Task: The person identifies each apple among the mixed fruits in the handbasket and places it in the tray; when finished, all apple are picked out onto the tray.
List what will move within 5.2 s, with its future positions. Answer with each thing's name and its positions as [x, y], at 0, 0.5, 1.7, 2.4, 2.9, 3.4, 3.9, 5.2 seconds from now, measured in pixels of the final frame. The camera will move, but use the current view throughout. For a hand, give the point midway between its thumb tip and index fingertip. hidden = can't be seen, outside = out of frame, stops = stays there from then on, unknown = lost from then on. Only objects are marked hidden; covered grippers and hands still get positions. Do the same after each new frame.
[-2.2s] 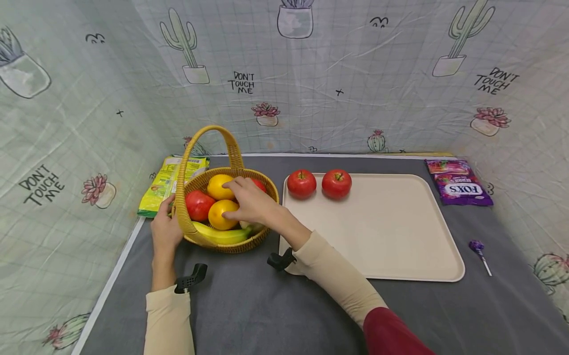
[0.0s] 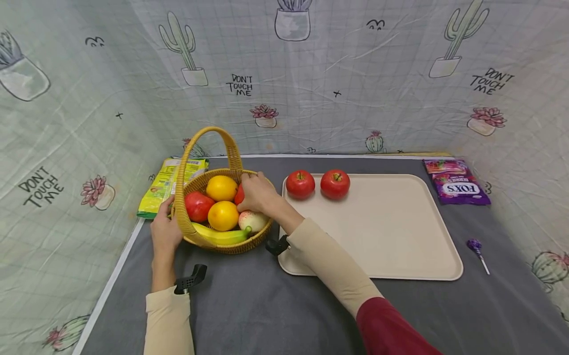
red apple: [245, 194] [246, 198] [244, 195] [243, 194] [243, 183] [248, 180] [264, 187] [335, 167]
right hand: [238, 196] [235, 184] [236, 193] [239, 196] [236, 185] [242, 181] [259, 187] [332, 163]

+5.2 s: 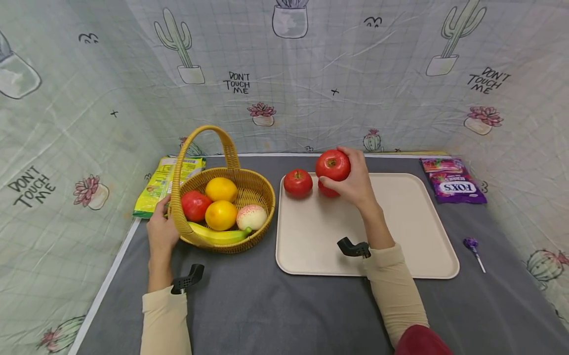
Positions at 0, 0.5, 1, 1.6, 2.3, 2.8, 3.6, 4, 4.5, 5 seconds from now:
red apple: [333, 166] [365, 162] [369, 175] [369, 182] stops
right hand: [329, 162] [363, 158] [369, 171] [370, 176] [379, 157] [355, 147] [285, 141] [253, 151] [223, 167] [197, 179]

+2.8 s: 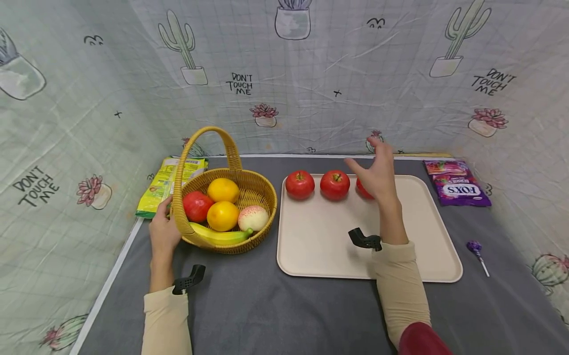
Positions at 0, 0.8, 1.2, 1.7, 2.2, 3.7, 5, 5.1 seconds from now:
right hand: [357, 148] [287, 143] [255, 152] [225, 168] [200, 180] [185, 210] stops

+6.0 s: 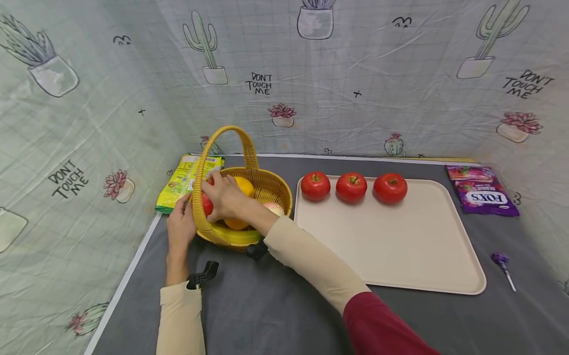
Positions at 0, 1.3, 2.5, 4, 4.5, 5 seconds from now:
red apple: [210, 203] [228, 193] [284, 213] [430, 173] [436, 186] [429, 192]
right hand: [200, 203] [223, 194] [280, 215] [428, 169] [436, 184] [429, 189]

